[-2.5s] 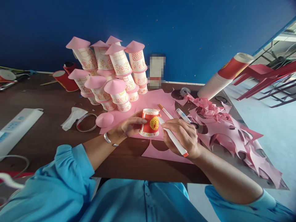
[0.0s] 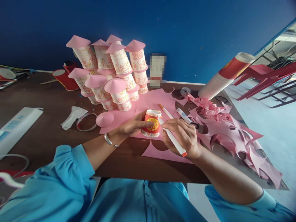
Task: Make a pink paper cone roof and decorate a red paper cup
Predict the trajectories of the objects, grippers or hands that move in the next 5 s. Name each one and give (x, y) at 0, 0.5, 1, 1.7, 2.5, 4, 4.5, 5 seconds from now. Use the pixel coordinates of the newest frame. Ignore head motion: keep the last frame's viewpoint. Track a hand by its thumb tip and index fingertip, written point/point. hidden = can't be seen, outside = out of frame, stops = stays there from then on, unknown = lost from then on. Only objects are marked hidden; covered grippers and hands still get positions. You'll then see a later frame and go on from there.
white marker with red end: (173, 139) (176, 97) (162, 81) (169, 91) (173, 135) stops
right hand: (164, 129)/(160, 128) (174, 103)/(166, 94) (164, 84)/(156, 77) (163, 96)/(159, 85) (163, 128)/(160, 124) (164, 125)/(161, 124) (163, 126)/(158, 123) (164, 125)/(160, 126)

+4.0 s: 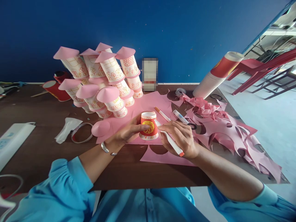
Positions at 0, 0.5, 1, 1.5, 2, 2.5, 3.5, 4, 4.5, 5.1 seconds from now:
red paper cup with gold emblem: hidden (149, 126) (149, 126) (147, 125) (144, 122) (143, 121) (143, 118) (143, 117) (144, 118) (143, 115)
white marker with red end: (171, 140) (169, 140) (169, 140) (169, 141) (164, 139) (163, 141) (171, 135) (172, 127) (172, 137) (172, 130)
right hand: (161, 131)/(157, 131) (160, 132)/(154, 130) (161, 130)/(156, 132) (161, 134)/(155, 133) (157, 137)/(152, 130) (156, 138)/(150, 132) (164, 134)/(158, 126) (164, 126)/(158, 117) (163, 131)/(160, 129) (164, 126)/(157, 121)

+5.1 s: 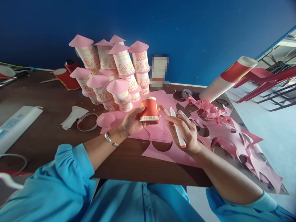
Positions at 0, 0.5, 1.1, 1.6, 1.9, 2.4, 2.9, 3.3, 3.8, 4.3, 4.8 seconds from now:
red paper cup with gold emblem: (149, 110) (150, 111) (153, 115) (156, 120) (157, 122) (158, 126) stops
white marker with red end: (178, 128) (175, 125) (171, 117) (172, 118) (177, 115) (185, 121) (180, 132) (180, 132) (178, 132) (176, 116) (185, 118)
white marker with orange end: (166, 112) (166, 112) (166, 112) (167, 114) (170, 109) (171, 112) (163, 121) (161, 121) (162, 121) (169, 111) (173, 125)
orange marker cap: (162, 107) (162, 107) (162, 107) (161, 109) (163, 103) (160, 104) (151, 114) (148, 112) (151, 114) (162, 106) hidden
left hand: (145, 107)/(154, 107) (146, 108)/(155, 107) (152, 119)/(154, 109) (159, 129)/(160, 113) (158, 132)/(160, 112) (151, 112)/(150, 102) (157, 117)/(152, 116) (152, 113)/(150, 115) (153, 116)/(152, 114) (146, 113)/(150, 108) (147, 113)/(149, 112)
right hand: (169, 123)/(163, 118) (168, 123)/(163, 114) (170, 118)/(165, 110) (172, 117)/(167, 113) (174, 116)/(169, 109) (174, 117)/(171, 111) (169, 124)/(165, 119) (169, 124)/(164, 120) (168, 124)/(163, 121) (174, 119)/(168, 110) (175, 111)/(172, 109)

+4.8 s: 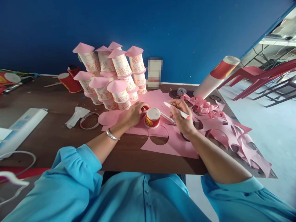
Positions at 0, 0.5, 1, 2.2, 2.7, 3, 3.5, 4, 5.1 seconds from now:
white marker with red end: (177, 110) (168, 109) (168, 107) (164, 109) (167, 104) stops
white marker with orange end: (167, 117) (167, 117) (167, 117) (167, 117) (167, 117) (162, 111) (161, 108) (162, 110) (170, 105)
red marker cap: (144, 109) (148, 108) (149, 107) (152, 106) (159, 101) stops
left hand: (145, 111)/(147, 110) (148, 111)/(150, 109) (149, 108)/(150, 108) (149, 108)/(151, 100) (150, 112)/(152, 112) (149, 114)/(155, 108) (152, 111)/(154, 110) (153, 113)/(152, 112) (154, 110)/(154, 113)
right hand: (170, 106)/(167, 105) (164, 109)/(163, 110) (164, 109)/(165, 110) (162, 110)/(161, 109) (164, 115)/(167, 117) (163, 114)/(161, 114) (166, 110)/(163, 109) (166, 110)/(167, 110) (168, 104)/(164, 110)

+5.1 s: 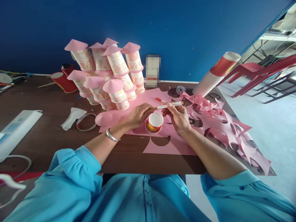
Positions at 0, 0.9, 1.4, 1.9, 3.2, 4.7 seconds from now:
red paper cup with gold emblem: (155, 122) (155, 122) (155, 122) (151, 111) (151, 112) (151, 113)
white marker with orange end: (169, 105) (181, 98) (179, 103) (185, 104) (169, 124) (171, 126)
left hand: (153, 110)/(153, 112) (148, 113)/(150, 113) (152, 126)/(155, 110) (145, 109)/(147, 112) (157, 125)/(155, 111) (156, 123)/(154, 112)
right hand: (167, 103)/(163, 109) (181, 96)/(180, 96) (175, 100)/(175, 101) (180, 103)/(179, 105) (162, 125)/(160, 124) (163, 125)/(160, 125)

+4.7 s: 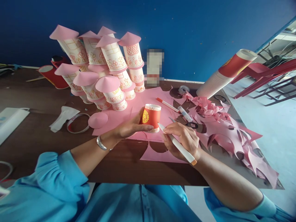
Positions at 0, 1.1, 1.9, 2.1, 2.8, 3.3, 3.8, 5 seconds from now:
white marker with orange end: (178, 145) (173, 144) (173, 144) (174, 144) (173, 144) (175, 145) (174, 150) (174, 145)
left hand: (156, 129)/(154, 115) (155, 130)/(156, 113) (151, 130)/(156, 114) (151, 130)/(156, 112) (150, 130)/(153, 124) (150, 129)/(156, 116) (150, 129)/(156, 119) (150, 129)/(156, 116)
right hand: (164, 132)/(162, 133) (160, 133)/(158, 134) (161, 132)/(160, 135) (161, 132)/(159, 134) (160, 133)/(159, 134) (162, 132)/(160, 134) (160, 135)/(159, 141) (162, 132)/(160, 135)

